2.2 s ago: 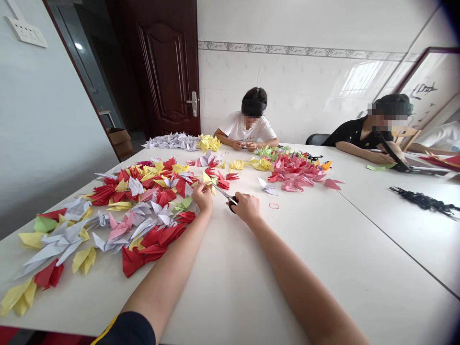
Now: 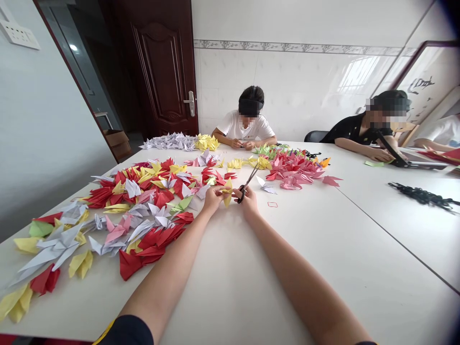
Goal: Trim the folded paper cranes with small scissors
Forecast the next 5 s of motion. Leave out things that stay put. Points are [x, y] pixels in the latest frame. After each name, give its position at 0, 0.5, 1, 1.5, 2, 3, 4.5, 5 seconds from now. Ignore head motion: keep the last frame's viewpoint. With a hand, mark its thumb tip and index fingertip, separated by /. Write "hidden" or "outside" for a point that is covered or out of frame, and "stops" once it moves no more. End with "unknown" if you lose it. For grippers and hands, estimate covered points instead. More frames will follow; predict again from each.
black-handled scissors: [247, 184] [248, 185] [248, 187] [227, 198] [227, 197] [239, 188] [240, 184] [242, 185]
yellow paper crane: [227, 192] [230, 194] [224, 189] [207, 183] [209, 182] [210, 184] hidden hidden
left hand: [230, 194]/[231, 188] [234, 197]/[234, 187] [228, 189]/[225, 188] [209, 183]/[205, 181] [209, 182]/[207, 181] [213, 182]/[212, 183] [190, 181]/[189, 184] [176, 192]/[166, 190]
right hand: [234, 189]/[239, 191] [235, 193]/[242, 192] [235, 188]/[242, 192] [225, 205]/[236, 204] [226, 203]/[238, 205] [235, 193]/[245, 198] [236, 189]/[240, 195] [238, 189]/[240, 194]

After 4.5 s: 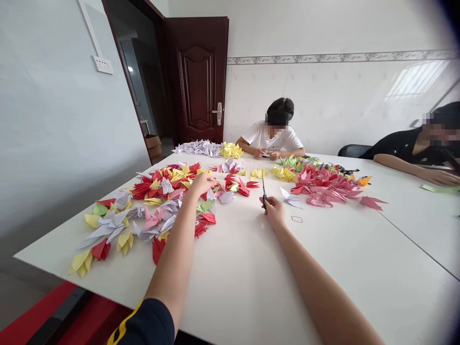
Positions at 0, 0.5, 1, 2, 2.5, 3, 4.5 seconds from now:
black-handled scissors: [264, 193] [265, 193] [264, 193] [263, 193] [276, 190] [272, 191] [280, 192]
yellow paper crane: hidden hidden hidden hidden [243, 174] [255, 200] [261, 201]
left hand: [217, 184]/[215, 186] [201, 193]/[193, 190] [202, 194]/[194, 191] unknown
right hand: [260, 197]/[262, 203] [261, 197]/[263, 203] [261, 197]/[263, 204] [260, 197]/[262, 204] [264, 196]/[265, 199] [261, 199]/[264, 199] [267, 197]/[270, 198]

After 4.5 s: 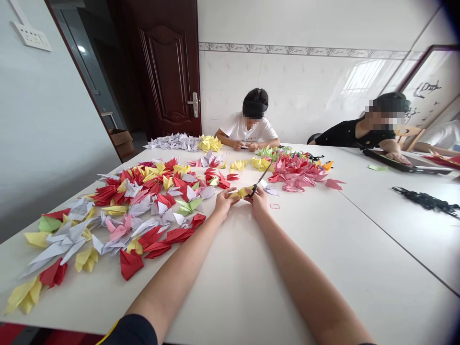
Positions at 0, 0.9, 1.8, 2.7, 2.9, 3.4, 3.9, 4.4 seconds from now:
black-handled scissors: [258, 183] [255, 183] [250, 185] [246, 197] [243, 201] stops
yellow paper crane: [241, 194] [241, 194] [230, 190] [222, 186] [221, 185] [221, 185] [218, 183] [219, 188]
left hand: [242, 196]/[236, 188] [240, 195]/[236, 192] [234, 194]/[233, 192] [223, 192]/[222, 181] [220, 192]/[221, 180] stops
right hand: [246, 189]/[249, 190] [243, 194]/[247, 190] [239, 191]/[242, 191] [252, 200]/[252, 209] [249, 202]/[250, 212] stops

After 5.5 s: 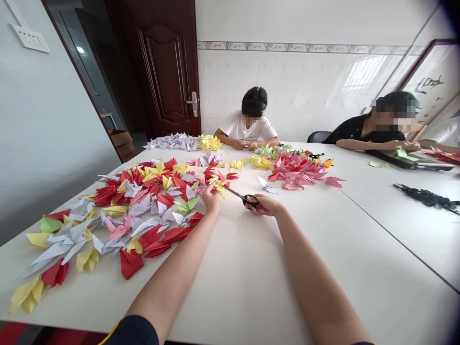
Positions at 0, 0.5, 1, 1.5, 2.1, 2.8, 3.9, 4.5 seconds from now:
black-handled scissors: [241, 196] [241, 198] [240, 198] [242, 196] [244, 197] [242, 198] [242, 198] [241, 186]
yellow paper crane: [218, 187] [219, 186] [218, 184] [218, 185] [213, 185] [212, 184] [214, 183] [218, 173]
left hand: [218, 191]/[218, 180] [219, 189]/[218, 179] [217, 190]/[218, 179] [220, 188]/[216, 180] [214, 186]/[212, 186] [213, 183]/[213, 186] [215, 184]/[215, 187] [212, 182]/[212, 184]
right hand: [245, 197]/[248, 207] [244, 199]/[246, 209] [244, 199]/[246, 208] [246, 197]/[246, 206] [244, 203]/[245, 205] [242, 202]/[243, 205] [242, 203]/[243, 206] [244, 194]/[244, 190]

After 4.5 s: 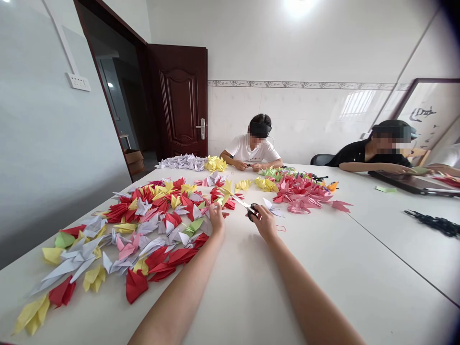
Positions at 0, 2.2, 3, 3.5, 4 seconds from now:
yellow paper crane: hidden hidden hidden [219, 213] [238, 218]
right hand: [251, 215]/[250, 211] [250, 215]/[256, 220] [250, 214]/[256, 220] [245, 213]/[246, 215] [239, 216]/[244, 217]

